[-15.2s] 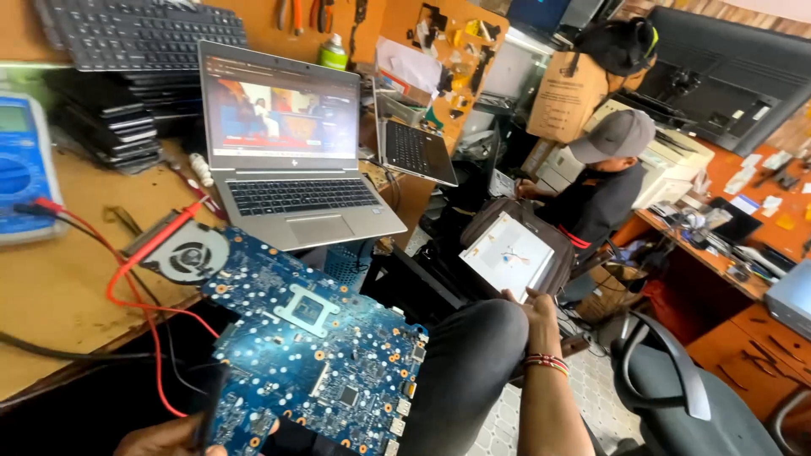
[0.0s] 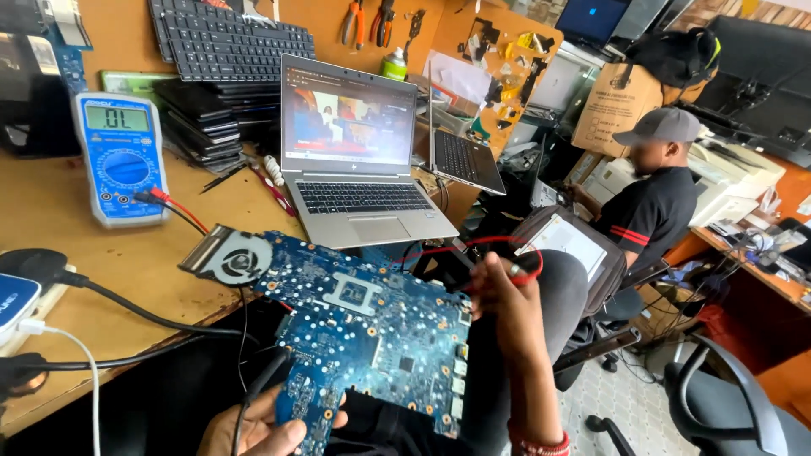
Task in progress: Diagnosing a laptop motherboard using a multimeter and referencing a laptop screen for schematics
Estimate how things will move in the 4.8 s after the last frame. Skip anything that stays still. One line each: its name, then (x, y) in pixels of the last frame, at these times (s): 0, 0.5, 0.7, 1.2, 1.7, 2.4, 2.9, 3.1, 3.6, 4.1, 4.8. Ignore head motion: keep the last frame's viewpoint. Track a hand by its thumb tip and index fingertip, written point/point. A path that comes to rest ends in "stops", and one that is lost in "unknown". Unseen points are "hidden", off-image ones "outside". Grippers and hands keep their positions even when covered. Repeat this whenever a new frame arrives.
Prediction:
blue laptop motherboard with fan: (352, 323) (375, 315) (389, 308) (360, 335) (396, 290) (476, 316) (439, 286) (443, 286) (452, 290) (449, 285) (471, 295)
red multimeter probe: (488, 279) (510, 330) (521, 335) (497, 339) hidden hidden (572, 323) (544, 316) (502, 317) (496, 315) (535, 322)
black multimeter probe: (265, 376) (315, 375) (321, 357) (304, 411) (337, 345) (411, 352) (403, 344) (411, 344) (426, 348) (425, 350) (452, 356)
left hand: (301, 423)/(327, 398) (319, 402)/(314, 407) (322, 341)/(368, 332) (309, 356)/(343, 333) (338, 298)/(351, 289) (448, 354)/(445, 323) (432, 330)/(409, 314) (443, 330)/(421, 312) (465, 327)/(465, 304) (452, 329)/(462, 297) (483, 340)/(484, 309)
right hand: (488, 256)/(474, 278) (474, 311)/(455, 311) (487, 305)/(471, 302) (461, 303)/(432, 294) (505, 296)/(478, 292) (634, 344)/(595, 321) (566, 314)/(569, 318) (529, 302)/(536, 299) (492, 304)/(498, 313) (486, 299)/(493, 305) (529, 305)/(526, 305)

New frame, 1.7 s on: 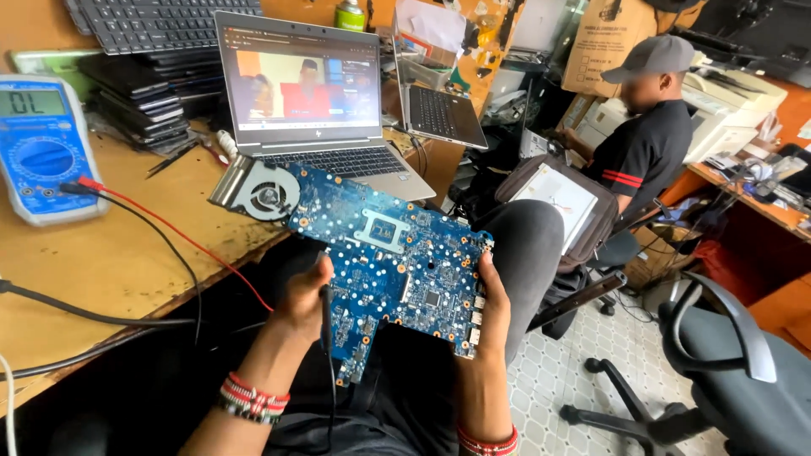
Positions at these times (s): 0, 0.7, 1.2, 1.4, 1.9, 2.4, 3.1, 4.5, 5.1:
blue laptop motherboard with fan: (375, 257) (461, 275) (415, 249) (420, 248) (420, 251) (423, 247) (448, 254) (434, 251) (434, 250)
red multimeter probe: hidden hidden (550, 273) (520, 268) (476, 273) (469, 272) (511, 275) (498, 274) (497, 275)
black multimeter probe: (326, 317) (402, 316) (383, 310) (391, 309) (397, 311) (404, 313) (433, 317) (427, 314) (427, 315)
left hand: (321, 271)/(334, 260) (438, 315)/(434, 285) (412, 293)/(388, 279) (422, 292)/(399, 276) (436, 287)/(435, 264) (429, 290)/(438, 257) (463, 298)/(464, 267) (452, 285)/(438, 262) (450, 284)/(440, 263)
right hand: (480, 252)/(455, 250) (618, 287)/(580, 268) (544, 264)/(547, 268) (504, 256)/(511, 252) (465, 261)/(472, 270) (458, 257)/(466, 262) (504, 258)/(502, 259) (479, 253)/(487, 261) (479, 253)/(487, 262)

